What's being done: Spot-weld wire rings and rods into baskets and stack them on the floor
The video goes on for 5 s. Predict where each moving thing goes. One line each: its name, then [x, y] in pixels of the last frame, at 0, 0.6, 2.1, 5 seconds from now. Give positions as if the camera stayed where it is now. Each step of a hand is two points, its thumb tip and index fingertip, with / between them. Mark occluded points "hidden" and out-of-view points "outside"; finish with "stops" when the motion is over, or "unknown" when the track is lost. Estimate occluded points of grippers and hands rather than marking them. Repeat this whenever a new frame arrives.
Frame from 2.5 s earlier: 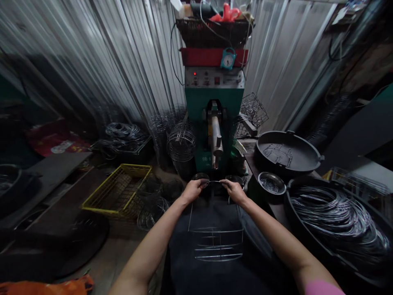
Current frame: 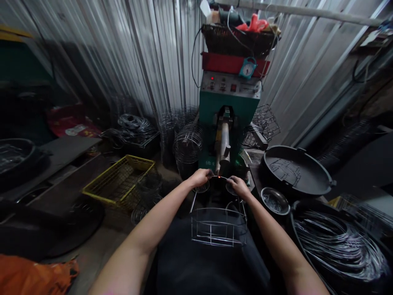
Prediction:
round wire basket with hoop handle: [219, 220] [214, 222] [199, 233] [203, 215]
left hand: [210, 178]/[213, 177] [209, 178]/[210, 178] [174, 204]/[178, 209] [204, 224]/[199, 218]
right hand: [227, 179]/[227, 183] [228, 181]/[229, 188] [230, 205]/[225, 205] [274, 198]/[275, 199]

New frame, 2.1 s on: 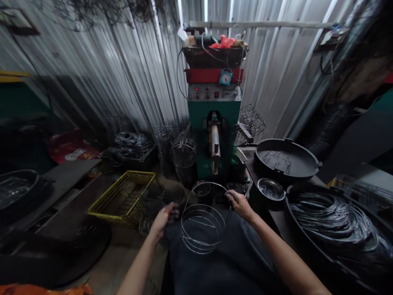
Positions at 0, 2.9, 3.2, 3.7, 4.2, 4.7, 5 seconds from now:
round wire basket with hoop handle: [203, 224] [205, 208] [210, 208] [208, 214] [209, 207] [208, 196] [208, 194]
short metal rod: hidden hidden [231, 190] [222, 193] [220, 187] [218, 178] [219, 175]
left hand: [177, 203]/[182, 208] [206, 216]/[201, 212] [212, 214]/[207, 210] [212, 220]/[207, 219] [210, 211]/[207, 210] [209, 197]/[206, 196] [210, 193]/[206, 192]
right hand: [227, 195]/[223, 196] [269, 186]/[271, 188] [233, 188]/[233, 192] [223, 191]/[224, 199] [222, 186]/[223, 193] [220, 177]/[221, 182] [220, 173]/[221, 178]

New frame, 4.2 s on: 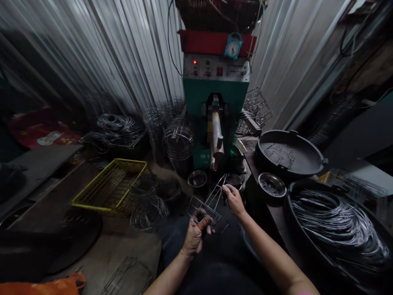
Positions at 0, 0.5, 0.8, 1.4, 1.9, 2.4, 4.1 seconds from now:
round wire basket with hoop handle: [208, 210] [207, 197] [206, 194] [204, 193] [204, 193] [208, 220] [206, 209]
short metal rod: [220, 187] [219, 175] [219, 172] [214, 171] [215, 171] hidden hidden
left hand: [209, 216]/[205, 212] [208, 200]/[204, 197] [209, 194]/[204, 191] [210, 194]/[204, 191] [208, 191]/[202, 188] [209, 249]/[210, 222] [208, 220]/[204, 219]
right hand: [223, 186]/[223, 193] [220, 174]/[221, 180] [220, 170]/[221, 176] [222, 188]/[219, 188] [221, 192]/[219, 194] [223, 211]/[221, 210] unknown

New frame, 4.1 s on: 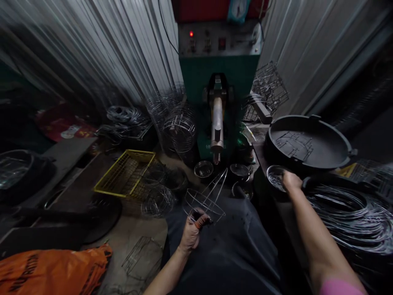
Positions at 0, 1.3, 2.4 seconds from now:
round wire basket with hoop handle: [205, 204] [204, 200] [202, 185]
short metal rod: hidden [218, 178] [216, 166]
left hand: [207, 216]/[203, 214] [204, 206]/[201, 203] [208, 188]/[204, 186]

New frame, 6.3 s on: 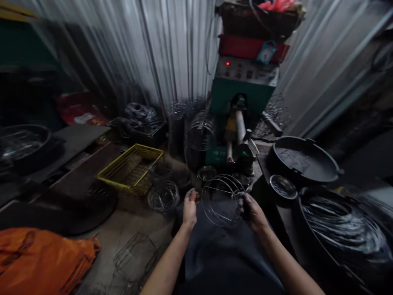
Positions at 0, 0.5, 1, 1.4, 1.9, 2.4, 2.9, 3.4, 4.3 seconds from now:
round wire basket: [222, 200] [242, 213] [248, 211] [243, 208] [233, 194] [224, 195] [214, 189] [222, 180] [227, 171]
bent wire handle: hidden hidden hidden hidden [273, 186] [238, 195] [239, 188] [236, 178] [242, 169]
left hand: [197, 192]/[197, 190] [247, 214]/[241, 205] [253, 212]/[244, 203] [248, 205]/[240, 198] [230, 180]/[234, 183] [228, 188]/[225, 185] [229, 195]/[225, 187] [228, 178]/[224, 174] [233, 169]/[229, 165]
right hand: [244, 195]/[240, 195] [291, 200]/[288, 196] [360, 214]/[357, 215] outside/[391, 222] [304, 192]/[294, 188] [251, 197]/[245, 196] [254, 186]/[249, 183] [247, 173]/[244, 173] [249, 166]/[246, 167]

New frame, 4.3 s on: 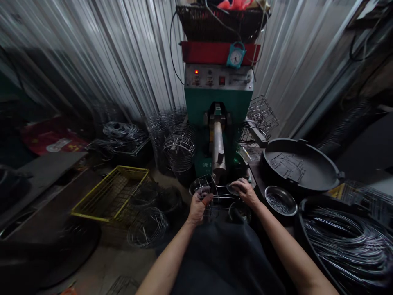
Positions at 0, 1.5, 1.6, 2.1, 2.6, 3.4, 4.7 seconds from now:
left hand: [212, 194]/[209, 188] [212, 193]/[210, 188] [213, 194]/[210, 188] [212, 191]/[210, 186] [211, 191]/[209, 186] [210, 191]/[209, 186] [210, 183]/[209, 180]

